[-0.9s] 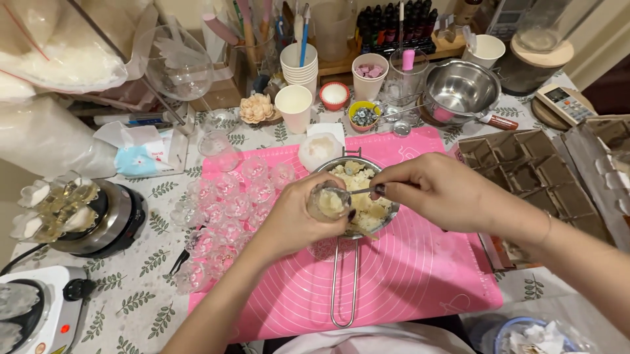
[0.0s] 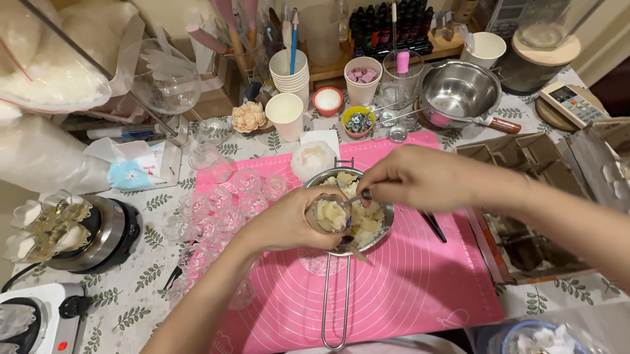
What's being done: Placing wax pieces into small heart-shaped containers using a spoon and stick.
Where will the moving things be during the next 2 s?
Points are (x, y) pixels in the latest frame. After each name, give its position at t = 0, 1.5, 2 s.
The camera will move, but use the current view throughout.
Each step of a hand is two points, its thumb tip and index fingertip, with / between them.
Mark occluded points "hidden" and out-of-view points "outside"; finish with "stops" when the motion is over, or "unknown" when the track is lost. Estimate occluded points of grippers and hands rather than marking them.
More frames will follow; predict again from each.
small clear container: (328, 213) (300, 194) (288, 204)
left hand: (338, 243)/(350, 216) (304, 192)/(299, 176) (308, 213)/(295, 186)
right hand: (374, 200)/(356, 203) (382, 207)/(371, 222) (387, 230)/(384, 218)

